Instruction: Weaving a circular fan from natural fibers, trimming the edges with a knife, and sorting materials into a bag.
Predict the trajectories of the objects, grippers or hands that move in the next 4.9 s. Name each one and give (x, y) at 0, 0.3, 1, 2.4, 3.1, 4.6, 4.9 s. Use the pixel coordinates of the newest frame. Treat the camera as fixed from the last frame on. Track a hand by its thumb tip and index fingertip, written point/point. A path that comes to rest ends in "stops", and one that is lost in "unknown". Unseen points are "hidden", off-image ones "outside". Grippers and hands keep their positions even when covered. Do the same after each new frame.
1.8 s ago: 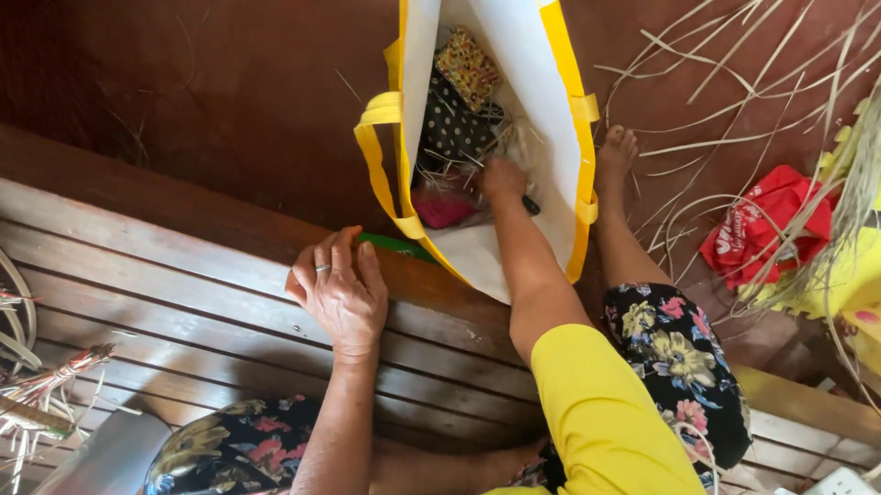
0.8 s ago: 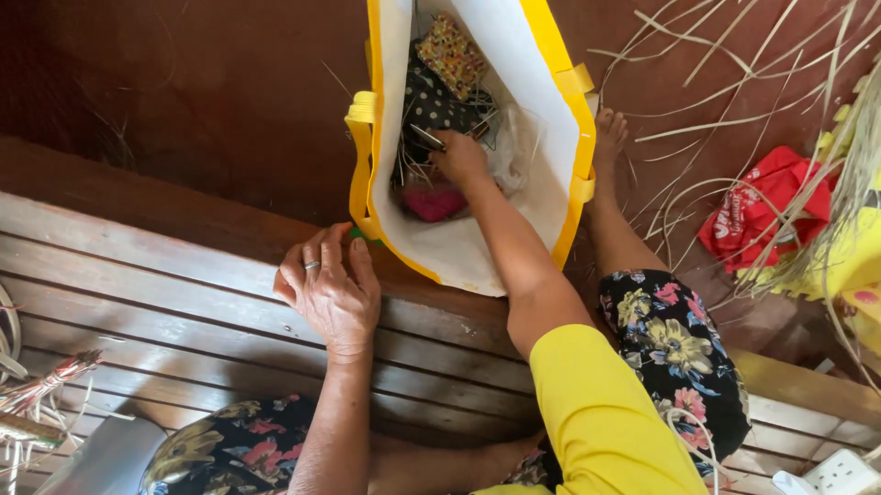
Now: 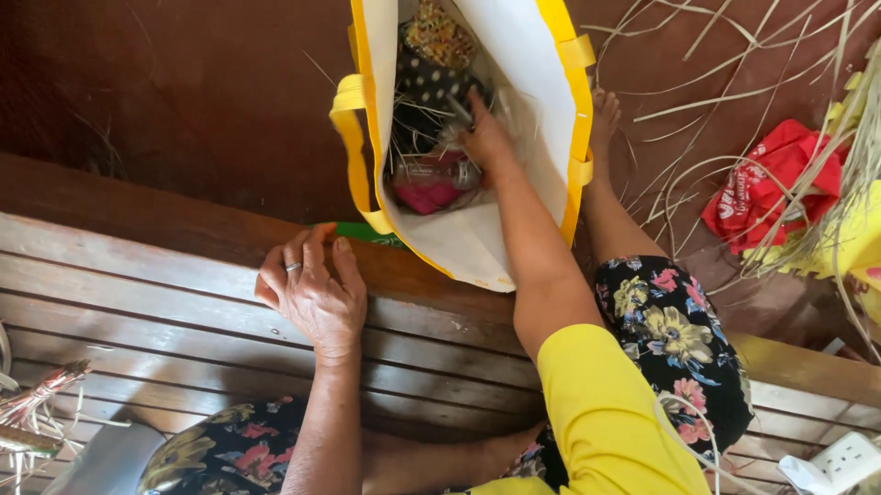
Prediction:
yellow and white tote bag: (471, 138) (471, 138) (471, 138) (465, 131) (450, 83) (333, 472) (376, 454)
knife with dark wrapped handle: (461, 113) (447, 130) (397, 122) hidden hidden outside outside
crumpled clear plastic bag: (512, 127) (512, 127) (512, 127) (467, 152) hidden hidden hidden
black polka-dot pouch: (429, 85) (429, 85) (429, 85) (429, 85) (425, 135) outside outside
multicolored beaded purse: (439, 34) (439, 34) (439, 34) (439, 34) (449, 86) hidden hidden
left hand: (338, 240)/(332, 227) (338, 240)/(329, 225) (346, 240)/(374, 209) (345, 250)/(346, 254) (372, 225)/(355, 240) outside outside
right hand: (460, 131)/(471, 84) (454, 141)/(453, 128) (384, 129)/(404, 104) (479, 151)/(493, 147) (561, 171)/(628, 137) unknown

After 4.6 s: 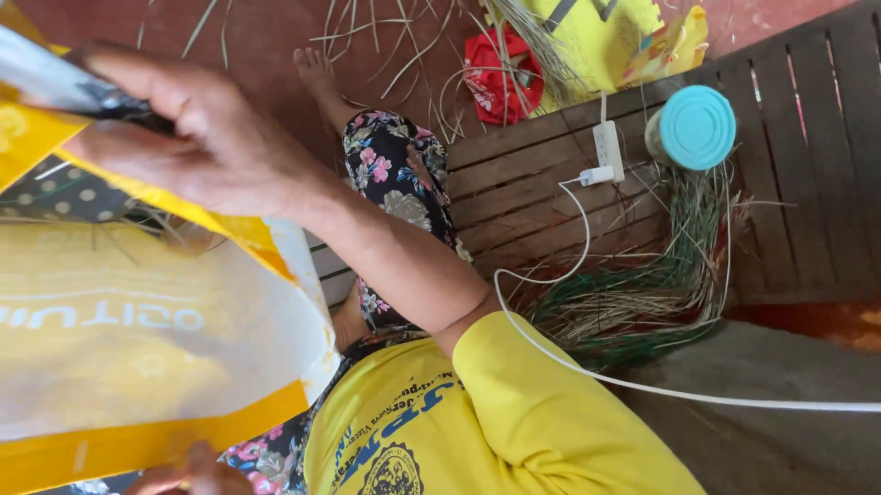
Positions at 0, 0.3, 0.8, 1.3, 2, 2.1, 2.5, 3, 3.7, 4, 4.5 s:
yellow and white tote bag: (145, 289) (175, 271) (229, 273) (210, 310) (192, 313) (198, 314) (200, 309) (189, 318) (204, 323) (214, 319) (216, 315)
knife with dark wrapped handle: (83, 91) (107, 294) (60, 301) outside outside outside outside outside outside outside (2, 320)
crumpled clear plastic bag: hidden hidden hidden hidden (99, 349) (133, 337) (237, 405) outside stops
black polka-dot pouch: (62, 197) (79, 230) (106, 283) (132, 334) hidden hidden hidden hidden hidden hidden (268, 309)
multicolored beaded purse: hidden hidden hidden hidden hidden hidden (70, 485) (88, 474) (110, 461) (121, 455) outside
left hand: (194, 455)/(181, 463) (260, 429)/(256, 443) (292, 421)/(288, 388) (275, 427)/(266, 419) (215, 227)/(207, 216) (235, 228)/(236, 224) (334, 301)/(323, 303) (221, 243)/(194, 248) (291, 289)/(262, 271) (313, 284)/(287, 266) (278, 286)/(266, 248)
right hand: (76, 143)/(35, 109) (107, 346)/(74, 311) (165, 390)/(182, 371) outside/(13, 337) outside outside outside outside outside outside (13, 357)/(4, 351)

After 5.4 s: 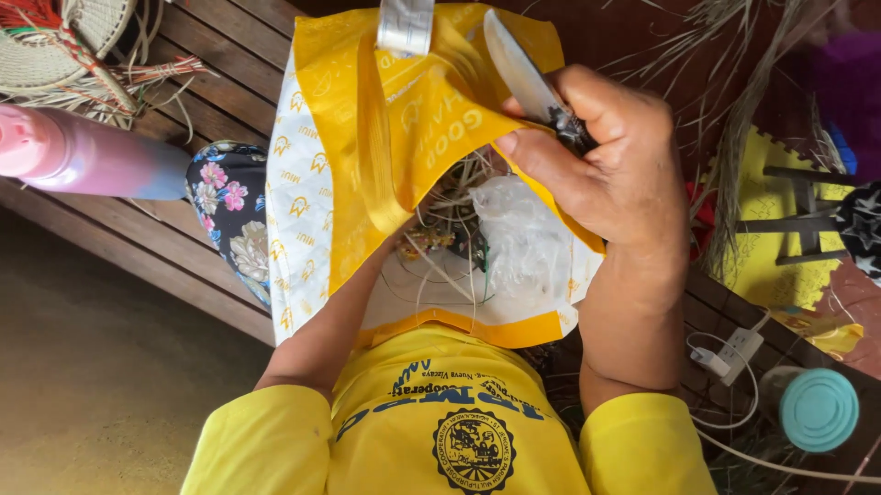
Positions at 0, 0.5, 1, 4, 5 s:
yellow and white tote bag: (420, 172) (467, 172) (463, 188) (444, 196) (473, 187)
knife with dark wrapped handle: (540, 89) (585, 84) (578, 80) (560, 71) (599, 62)
long bamboo strip: hidden hidden hidden (397, 186) (358, 222)
crumpled clear plastic bag: (523, 241) (553, 251) hidden hidden (389, 148)
left hand: (427, 201)/(409, 208) (512, 298)/(546, 216) (593, 111)/(547, 58) (313, 195)/(311, 179) (211, 308)/(191, 280)
right hand: (500, 132)/(514, 120) (539, 115)/(591, 139) (557, 99)/(599, 135) (525, 55)/(527, 25) (565, 54)/(567, 63)

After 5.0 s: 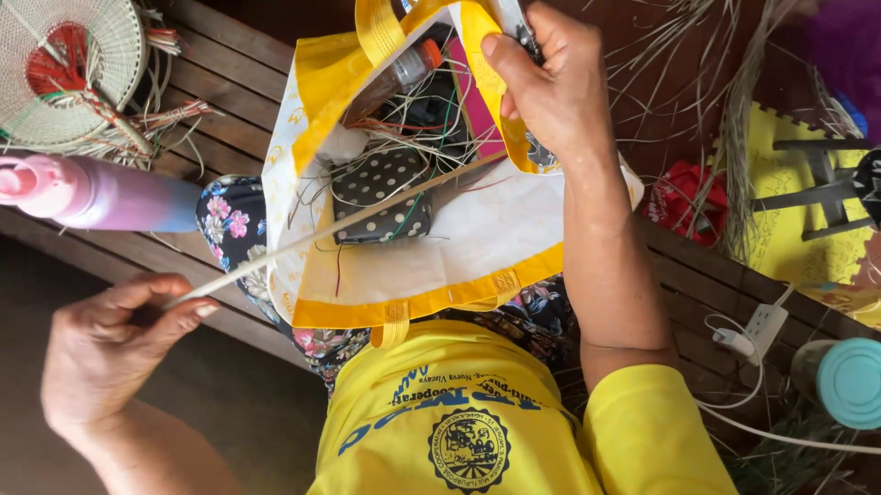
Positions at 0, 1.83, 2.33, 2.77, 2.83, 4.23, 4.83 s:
yellow and white tote bag: (427, 172) (490, 73) (461, 91) stops
knife with dark wrapped handle: (523, 41) hidden (524, 45) (543, 52) (543, 56) (521, 164) (524, 180)
long bamboo strip: (337, 224) outside outside outside outside (468, 165) (436, 176)
crumpled clear plastic bag: (344, 144) (430, 34) hidden hidden hidden hidden hidden
black polka-dot pouch: (381, 197) (459, 88) hidden hidden hidden hidden hidden
left hand: (204, 312)/(184, 288) (417, 89)/(407, 90) (403, 83)/(394, 90) (382, 130)/(388, 123) (376, 142)/(382, 134) (475, 172)/(487, 167) (477, 188)/(490, 190)

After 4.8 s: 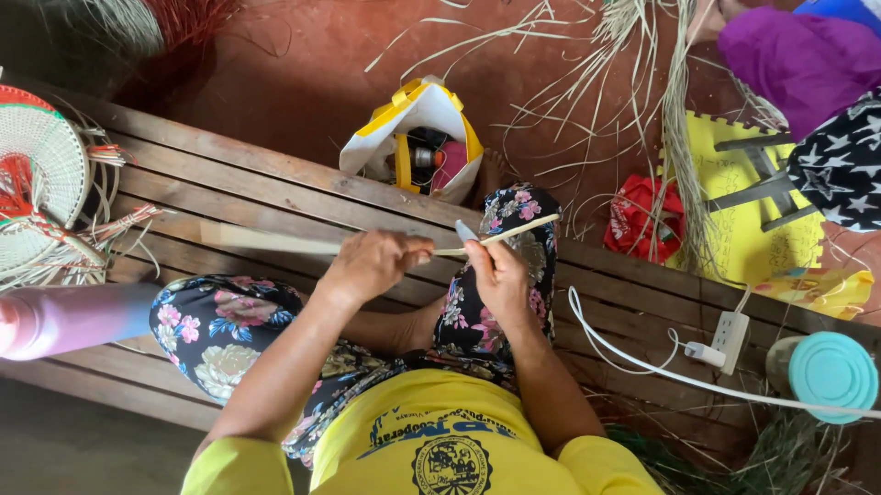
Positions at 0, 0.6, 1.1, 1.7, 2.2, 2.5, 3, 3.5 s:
knife with dark wrapped handle: (469, 239) (493, 267) (425, 264) (460, 276) (443, 286) (407, 294) (411, 292) (387, 285)
short bamboo piece: hidden (533, 239) (453, 232) (332, 233) (355, 234) (360, 239) (394, 254) (370, 264)
left hand: (426, 254)/(439, 253) (425, 130)/(431, 125) (420, 202)/(434, 196) (334, 239)/(343, 220) (350, 259)/(352, 231) (346, 267)/(356, 254) (365, 294)/(379, 283) (351, 289)/(355, 260)
right hand: (468, 247)/(469, 254) (495, 265)/(491, 287) (433, 269)/(448, 283) (446, 267)/(441, 254) (445, 260)/(417, 250) (405, 299)/(397, 291) (402, 277)/(378, 244) (388, 288)/(365, 268)

